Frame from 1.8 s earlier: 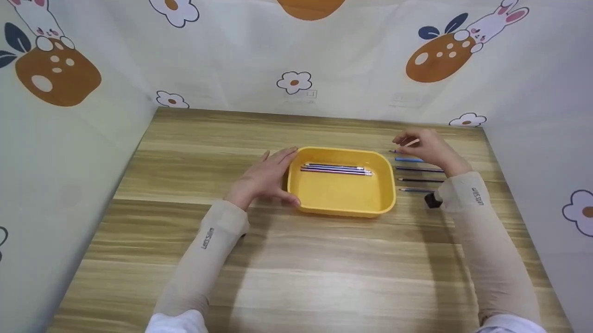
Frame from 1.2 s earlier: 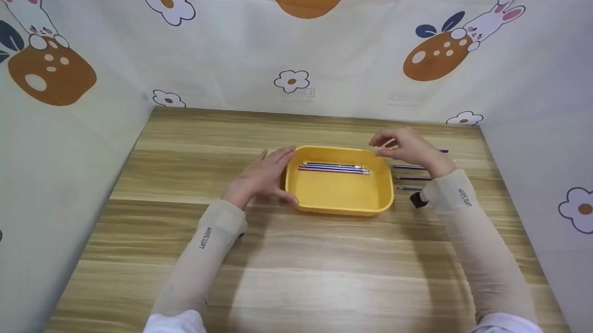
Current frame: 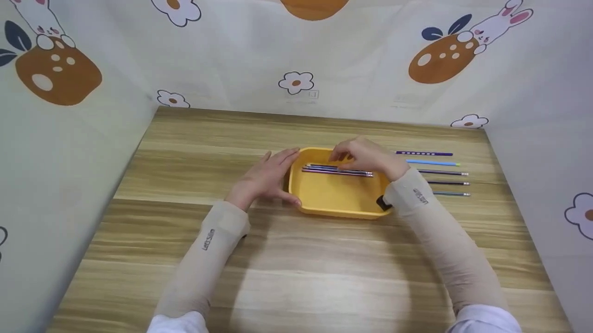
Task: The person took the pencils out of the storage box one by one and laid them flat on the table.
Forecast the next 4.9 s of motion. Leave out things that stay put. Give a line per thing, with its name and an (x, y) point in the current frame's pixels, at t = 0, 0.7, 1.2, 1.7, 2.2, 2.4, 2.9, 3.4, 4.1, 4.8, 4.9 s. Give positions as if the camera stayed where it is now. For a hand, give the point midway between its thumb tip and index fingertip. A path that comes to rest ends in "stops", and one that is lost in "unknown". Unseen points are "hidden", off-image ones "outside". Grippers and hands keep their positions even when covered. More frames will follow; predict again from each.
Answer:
red pencil: (337, 173) (337, 179) (335, 181) (335, 176) (338, 172) (341, 172) (351, 171) (378, 173) (423, 183) (442, 197) (442, 200)
right hand: (330, 167) (326, 181) (326, 183) (324, 180) (329, 174) (332, 172) (344, 171) (371, 175) (414, 186) (435, 201) (434, 203)

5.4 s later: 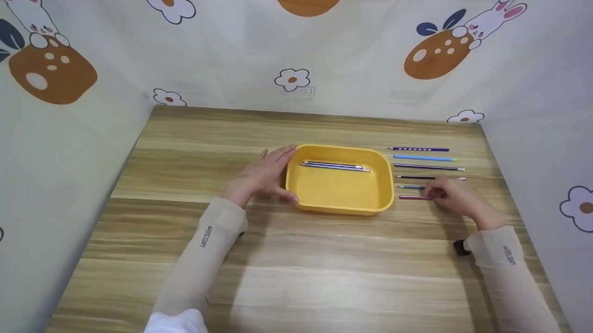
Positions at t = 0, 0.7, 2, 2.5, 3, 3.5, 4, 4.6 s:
right hand: (426, 201) (425, 201) (417, 183) (402, 172) (384, 162) (365, 157) (344, 152) (328, 153)

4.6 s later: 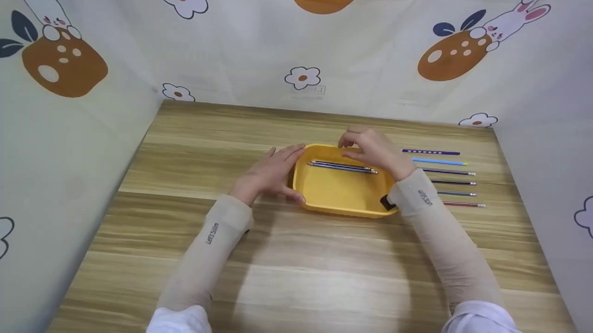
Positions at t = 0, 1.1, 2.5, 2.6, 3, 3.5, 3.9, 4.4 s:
blue pencil: (343, 168) (342, 170) (343, 173) (344, 172) (352, 166) (364, 160) (376, 164) (402, 175)
right hand: (336, 154) (331, 177) (334, 174) (334, 172) (340, 167) (354, 162) (367, 165) (391, 179)

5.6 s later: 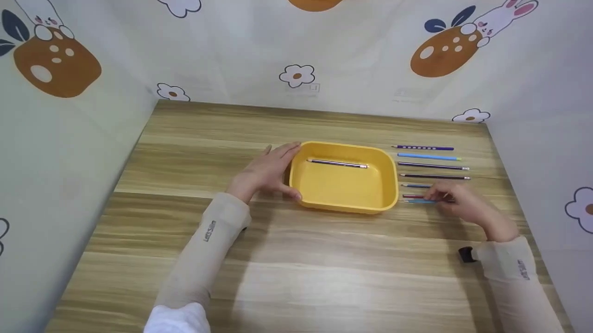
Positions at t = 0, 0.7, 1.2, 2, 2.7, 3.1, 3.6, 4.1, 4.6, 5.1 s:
navy and silver striped pencil: (338, 164) (338, 164) (338, 164) (338, 164) (338, 164) (338, 164) (338, 164) (341, 173) (340, 177) (341, 171)
right hand: (428, 204) (425, 210) (422, 207) (414, 185) (375, 163) (347, 162) (329, 168) (335, 175) stops

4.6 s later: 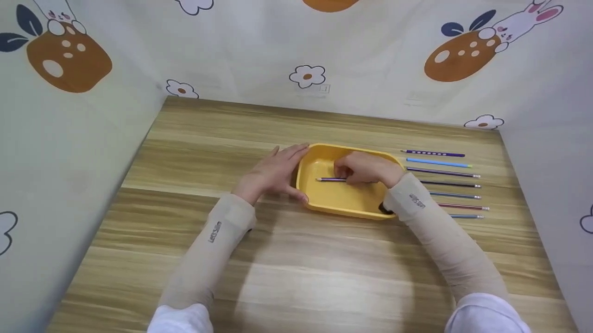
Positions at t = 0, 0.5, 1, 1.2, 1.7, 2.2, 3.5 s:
navy and silver striped pencil: (347, 180) (348, 175) (353, 168) (359, 165) (377, 157) (399, 149) (427, 140)
right hand: (341, 182) (340, 178) (345, 171) (350, 169) (368, 160) (391, 152) (420, 143)

